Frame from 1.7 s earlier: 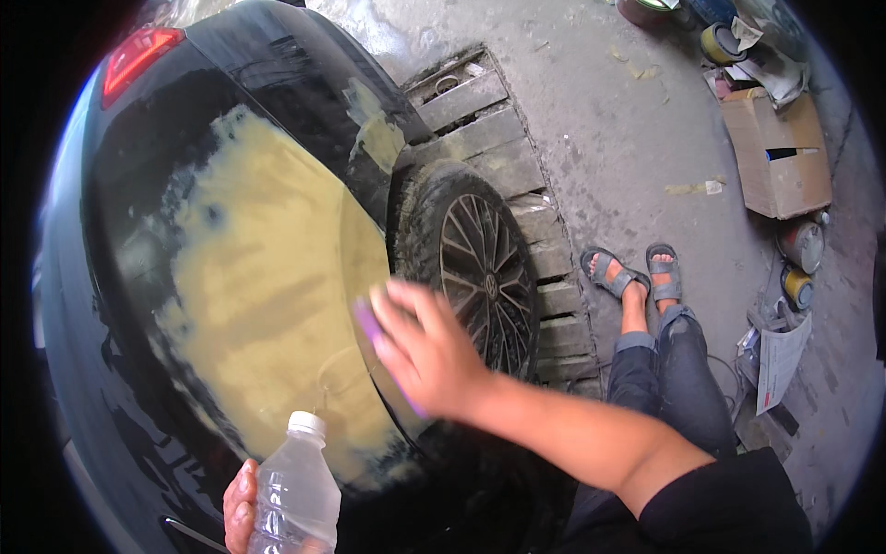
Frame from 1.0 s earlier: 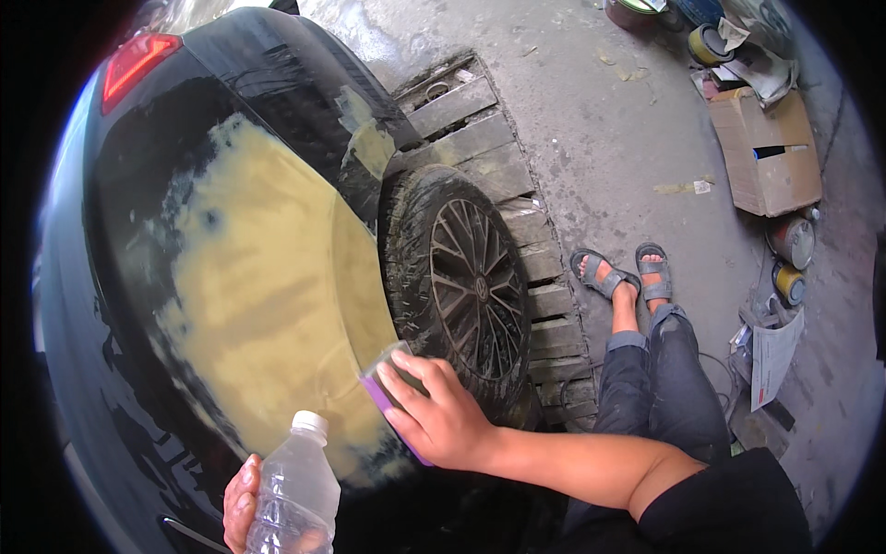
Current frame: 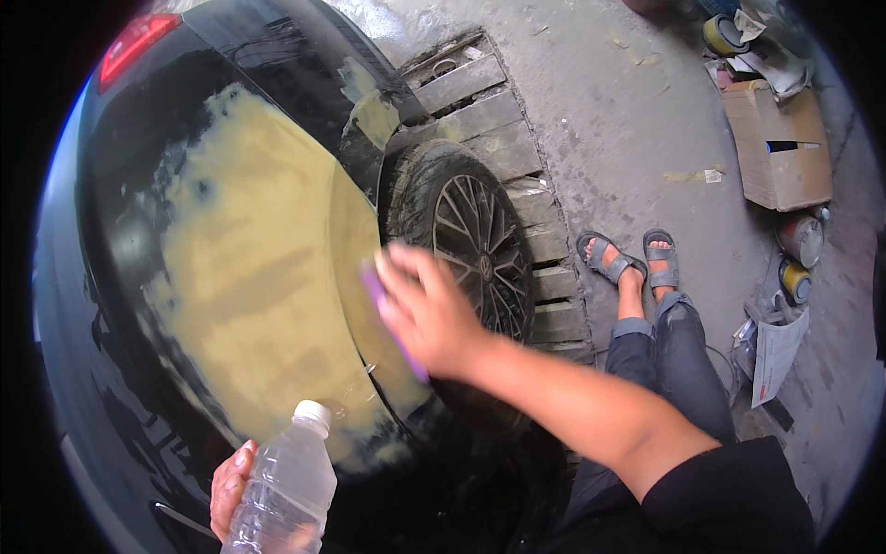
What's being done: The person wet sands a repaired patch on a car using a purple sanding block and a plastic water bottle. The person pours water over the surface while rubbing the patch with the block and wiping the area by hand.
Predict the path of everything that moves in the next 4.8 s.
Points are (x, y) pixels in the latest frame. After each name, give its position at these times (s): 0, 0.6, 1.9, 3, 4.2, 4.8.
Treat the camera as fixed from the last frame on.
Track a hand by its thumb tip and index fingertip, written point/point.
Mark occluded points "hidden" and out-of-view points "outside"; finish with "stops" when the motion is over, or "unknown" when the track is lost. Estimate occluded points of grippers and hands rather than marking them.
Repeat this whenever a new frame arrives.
purple sanding block: (396, 321) (378, 334) (407, 357) (392, 370) (386, 379) (404, 350)
clear plastic water bottle: (282, 490) (283, 491) (257, 510) (241, 507) (266, 498) (270, 489)
left hand: (316, 534)/(229, 472) (287, 518)/(213, 450) (309, 534)/(227, 449) (303, 518)/(216, 446) (313, 521)/(217, 435) (274, 522)/(209, 445)
right hand: (387, 313)/(384, 266) (373, 322)/(369, 274) (400, 344)/(395, 302) (379, 348)/(374, 305) (373, 356)/(367, 312) (398, 352)/(389, 309)

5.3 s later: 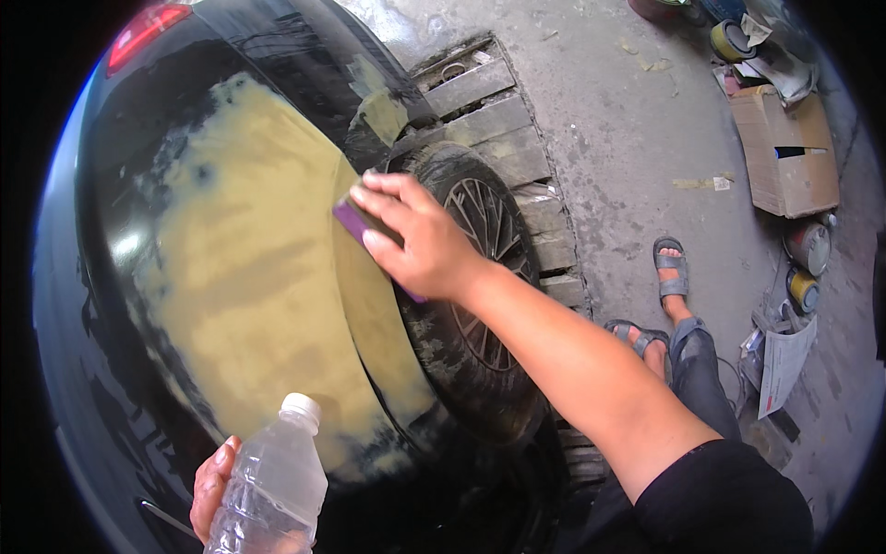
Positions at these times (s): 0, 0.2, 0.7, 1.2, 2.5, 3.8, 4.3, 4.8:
purple sanding block: (382, 247) (387, 255) (375, 211) (403, 341) (431, 441) (449, 486) (464, 469) (432, 416)
clear plastic water bottle: (270, 489) (275, 488) (283, 486) (270, 498) (219, 478) (201, 470) (210, 469) (214, 461)
left hand: outside/(219, 465) (254, 507)/(225, 450) (216, 453)/(246, 451) (306, 551)/(211, 455) (255, 530)/(185, 428) (246, 523)/(178, 424) (243, 525)/(175, 425) (245, 516)/(182, 419)
right hand: (375, 243)/(363, 200) (385, 262)/(368, 217) (377, 230)/(357, 188) (399, 345)/(380, 302) (432, 451)/(419, 426) (447, 495)/(433, 491) (459, 482)/(450, 465) (437, 441)/(427, 421)

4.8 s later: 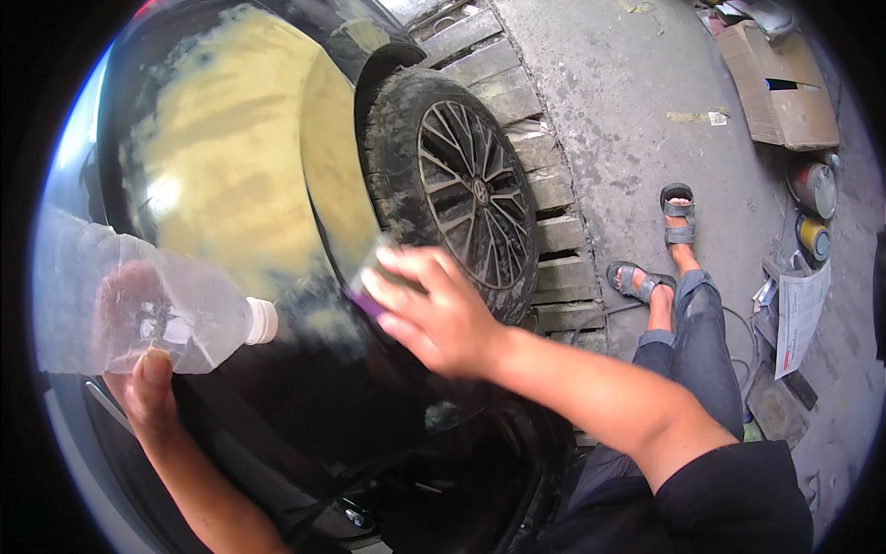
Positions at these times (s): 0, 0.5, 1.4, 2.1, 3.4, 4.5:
purple sanding block: (388, 291) (388, 272) (437, 349) (424, 338) (381, 128) (445, 511)
clear plastic water bottle: (145, 305) (146, 301) (135, 320) (142, 317) (135, 360) (352, 514)
left hand: (151, 358)/(133, 271) (144, 355)/(130, 269) (144, 367)/(123, 282) (146, 364)/(126, 280) (190, 408)/(146, 292) (347, 479)/(259, 457)
right hand: (396, 329)/(379, 291) (390, 311)/(375, 273) (432, 366)/(418, 330) (428, 360)/(414, 325) (367, 111)/(370, 83) (366, 458)/(286, 455)

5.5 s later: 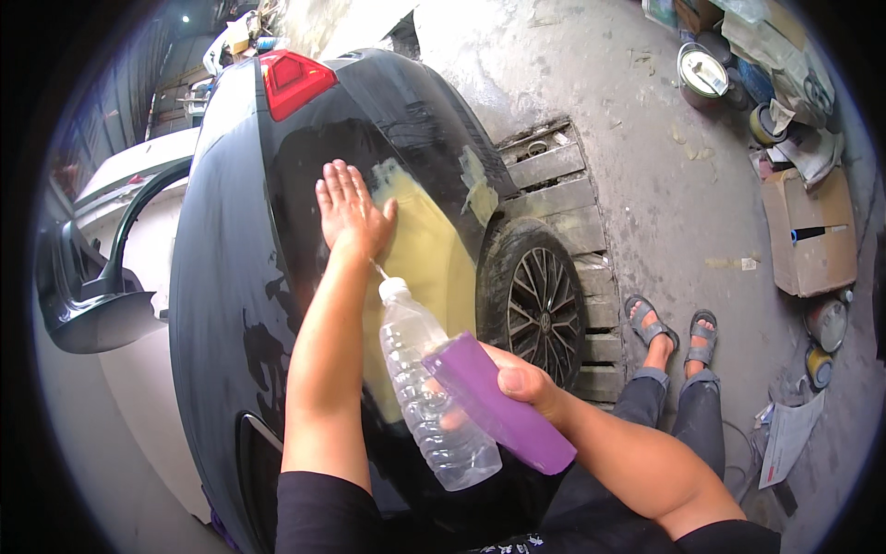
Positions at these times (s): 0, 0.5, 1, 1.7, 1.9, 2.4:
purple sanding block: (498, 404) (507, 394) (552, 425) (557, 458) (560, 470) (571, 503)
clear plastic water bottle: (436, 391) (448, 374) (511, 414) (516, 450) (522, 467) (537, 509)
left hand: (392, 199)/(349, 165) (369, 166)/(335, 132) (472, 284)/(462, 237) (478, 307)/(473, 261) (484, 355)/(481, 309) (528, 484)/(532, 460)
right hand: (501, 375)/(428, 354) (499, 362)/(433, 344) (545, 399)/(491, 389) (542, 438)/(499, 429) (546, 452)/(503, 446) (551, 489)/(518, 483)

